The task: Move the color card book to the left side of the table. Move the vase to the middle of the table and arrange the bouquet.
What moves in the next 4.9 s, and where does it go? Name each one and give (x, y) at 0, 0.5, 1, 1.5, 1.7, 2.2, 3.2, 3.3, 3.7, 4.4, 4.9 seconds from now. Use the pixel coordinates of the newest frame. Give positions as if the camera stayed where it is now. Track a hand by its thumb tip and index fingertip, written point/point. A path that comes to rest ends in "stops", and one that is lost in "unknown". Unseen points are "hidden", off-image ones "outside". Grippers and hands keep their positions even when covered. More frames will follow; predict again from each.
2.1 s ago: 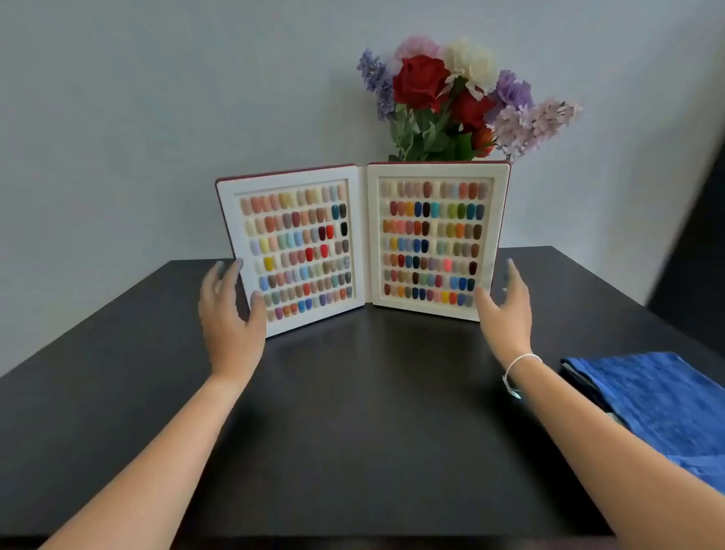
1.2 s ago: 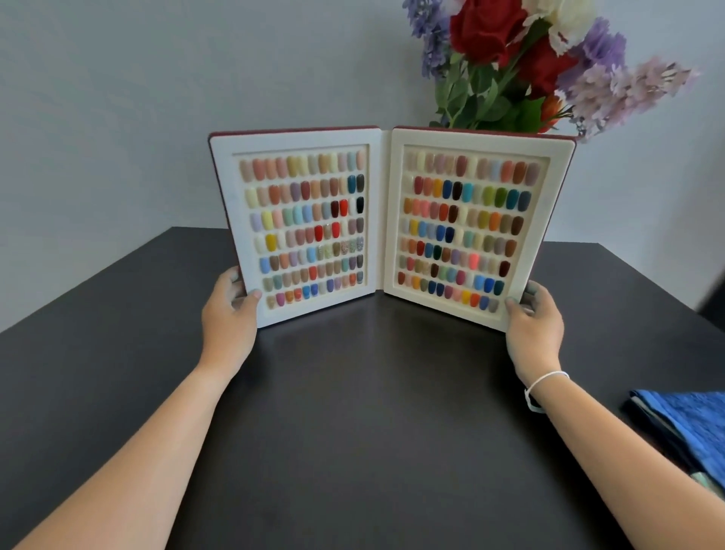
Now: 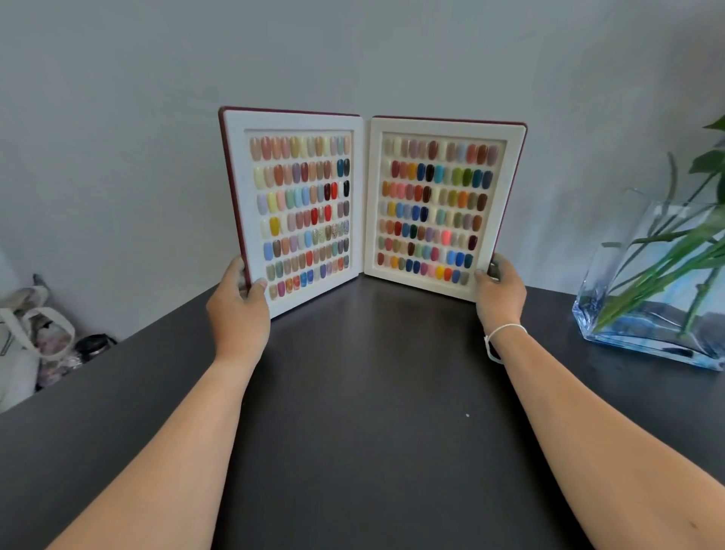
nail color card book: (365, 206) (363, 206) (364, 206) (365, 206) (365, 206) (363, 206) (352, 217) stops
left hand: (260, 277)/(259, 253) (259, 279)/(254, 248) (254, 282)/(247, 244) (252, 281)/(242, 250) (251, 281)/(242, 250) (252, 281)/(242, 248) (278, 316)/(260, 279) (310, 326)/(290, 285) (420, 347)/(408, 299) (719, 212)/(700, 174) outside
right hand: (482, 271)/(483, 253) (481, 269)/(491, 253) (485, 270)/(492, 256) (488, 269)/(494, 258) (488, 270)/(494, 259) (488, 271)/(493, 257) (564, 344)/(577, 314) (592, 358)/(605, 325) outside outside outside

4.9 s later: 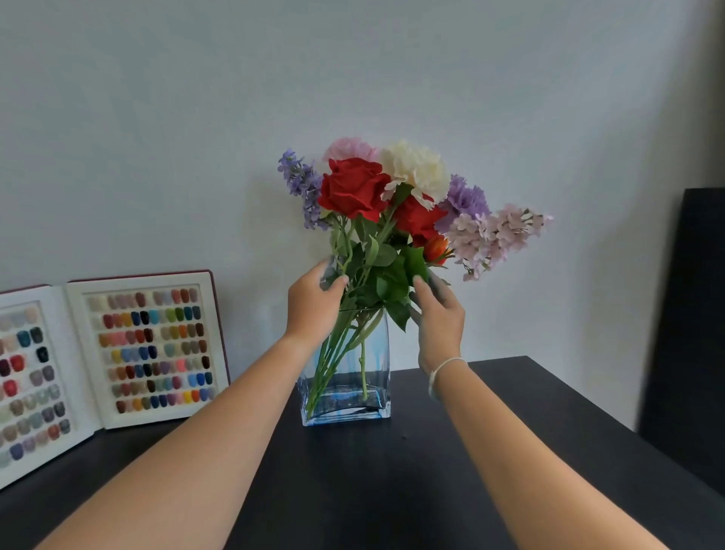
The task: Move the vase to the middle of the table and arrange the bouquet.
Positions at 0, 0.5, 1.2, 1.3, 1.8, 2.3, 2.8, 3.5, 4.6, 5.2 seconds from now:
red rose: (355, 188) (291, 181) (193, 233) (197, 248) stops
red rose: (418, 218) (418, 218) (418, 218) (418, 218) (418, 218) (391, 204) (409, 214) (407, 212) (412, 215) (417, 209)
cream carnation: (413, 169) (413, 169) (413, 169) (413, 169) (408, 168) (269, 136) (242, 154) (256, 149) (197, 195) (197, 195)
pink carnation: (351, 150) (351, 150) (351, 150) (351, 150) (351, 150) (351, 150) (351, 150) (351, 150) (351, 150) (272, 158)
purple lilac sprig: (302, 187) (302, 187) (302, 187) (302, 187) (302, 187) (302, 187) (302, 187) (302, 187) (280, 203) (261, 215)
left hand: (344, 273)/(333, 251) (309, 273)/(307, 269) (299, 287)/(296, 313) (333, 276)/(333, 280) (356, 267)/(359, 266) (303, 255)/(311, 257) (295, 268)/(299, 269) (288, 259)/(298, 252) (329, 254)/(329, 251) (308, 261)/(307, 259)
right hand: (416, 280)/(420, 268) (417, 283)/(414, 276) (440, 282)/(437, 278) (445, 275)/(445, 271) (423, 266)/(428, 260) (414, 252)/(416, 247) (424, 267)/(426, 260) (426, 266)/(426, 261) (426, 264)/(427, 258) (431, 257)/(433, 249)

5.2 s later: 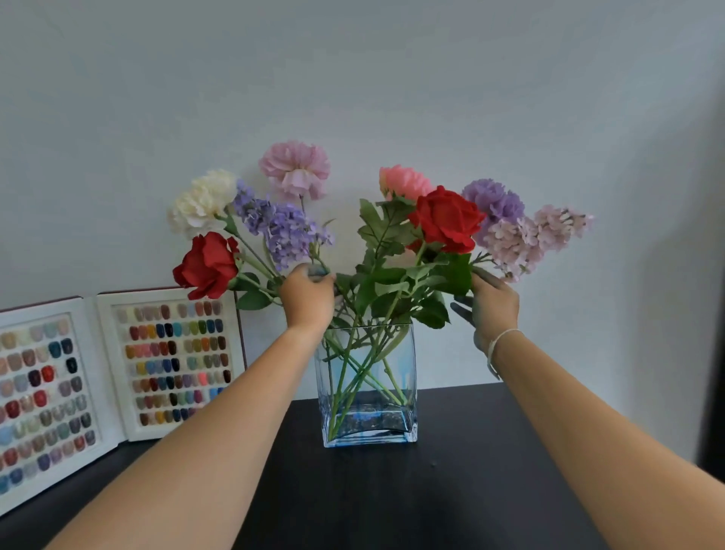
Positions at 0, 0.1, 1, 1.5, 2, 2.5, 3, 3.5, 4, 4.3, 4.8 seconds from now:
red rose: (446, 219) (474, 237) (460, 231) (370, 215) (394, 208) (445, 221) (412, 204) (412, 216) (444, 229) stops
pink carnation: (294, 169) (289, 171) (311, 173) stops
purple lilac sprig: (283, 227) (274, 237) (272, 245) stops
left hand: (331, 274)/(330, 272) (327, 287)/(327, 286) (415, 274)/(422, 279) (360, 278)/(371, 273) (376, 270)/(384, 262) (385, 299)/(399, 277) (390, 289)/(392, 282) (383, 294)/(385, 290) (377, 279)/(383, 283) (480, 285)/(446, 310) (408, 331)/(402, 356)
right hand: (461, 269)/(463, 261) (465, 282)/(466, 272) (461, 279)/(460, 273) (468, 288)/(464, 277) (452, 290)/(452, 283) (453, 300)/(455, 284) (453, 284)/(453, 279) (450, 293)/(449, 285) (454, 299)/(456, 281) (446, 310)/(453, 285) (454, 328)/(462, 318)

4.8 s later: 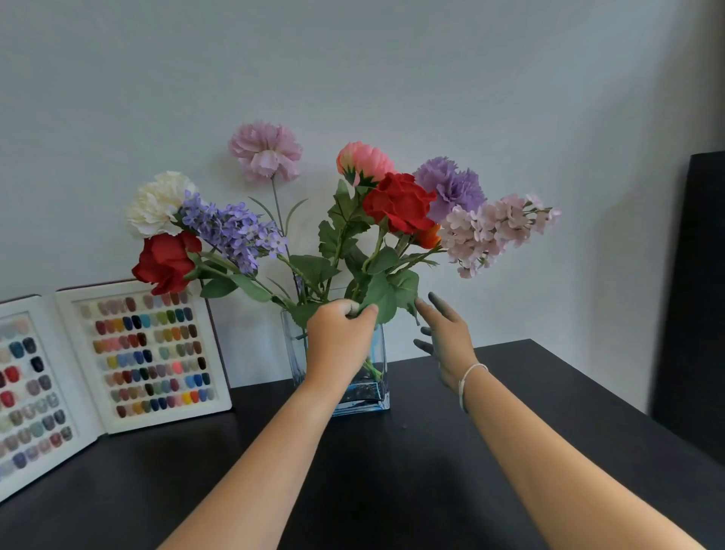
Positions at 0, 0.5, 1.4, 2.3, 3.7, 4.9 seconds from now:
left hand: (370, 304)/(367, 328) (344, 317)/(352, 331) (304, 314)/(288, 316) (294, 355)/(292, 351) (286, 389)/(295, 379) (293, 424)/(305, 408)
right hand: (417, 298)/(427, 289) (427, 298)/(433, 291) (390, 302)/(398, 276) (389, 320)/(399, 285) (389, 386)/(388, 360) (398, 401)/(399, 368)

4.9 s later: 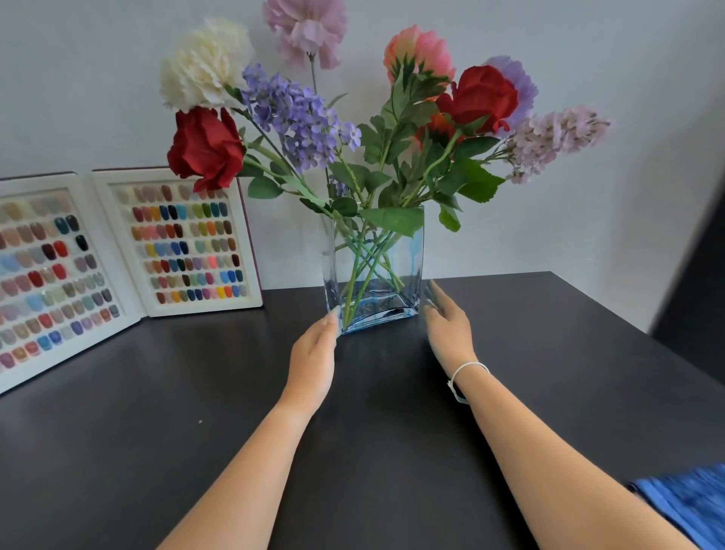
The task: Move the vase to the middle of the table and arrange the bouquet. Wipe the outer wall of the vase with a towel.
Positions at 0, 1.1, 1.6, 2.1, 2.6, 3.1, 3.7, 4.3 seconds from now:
blue towel: (687, 505) (687, 505) outside (596, 463) (439, 398) (452, 380) (415, 313) (411, 275)
left hand: (333, 315)/(344, 303) (536, 441)/(533, 416) (673, 500)/(648, 456) (542, 393)/(564, 374) (382, 318)/(391, 294) (386, 304)/(391, 285) (314, 302)/(314, 285) (336, 280)/(330, 256)
right hand: (427, 307)/(430, 279) (645, 395)/(600, 368) outside/(723, 449) (712, 422)/(681, 424) (526, 356)/(471, 360) (520, 323)/(479, 332) (397, 284)/(400, 280) (395, 251)/(412, 225)

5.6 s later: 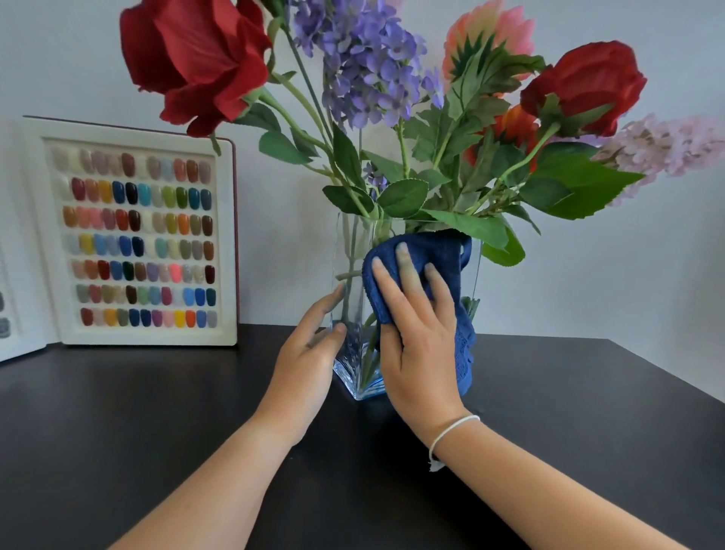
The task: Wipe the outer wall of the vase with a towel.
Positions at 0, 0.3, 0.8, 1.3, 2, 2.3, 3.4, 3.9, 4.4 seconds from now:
blue towel: (428, 301) (436, 291) (461, 310) (461, 332) (537, 380) (493, 342) (496, 388) (488, 407) (492, 416)
left hand: (346, 318)/(356, 280) (341, 319)/(354, 280) (340, 320)/(354, 283) (342, 319)/(354, 282) (384, 336)/(357, 277) (381, 338)/(354, 277) (376, 340)/(355, 282) (375, 339)/(356, 283) (374, 333)/(352, 282)
right hand: (393, 316)/(379, 255) (417, 293)/(405, 232) (463, 293)/(465, 240) (458, 317)/(448, 268) (524, 328)/(484, 312) (498, 299)/(472, 259) (502, 344)/(461, 319) (469, 369)/(435, 360) (442, 370)/(434, 373)

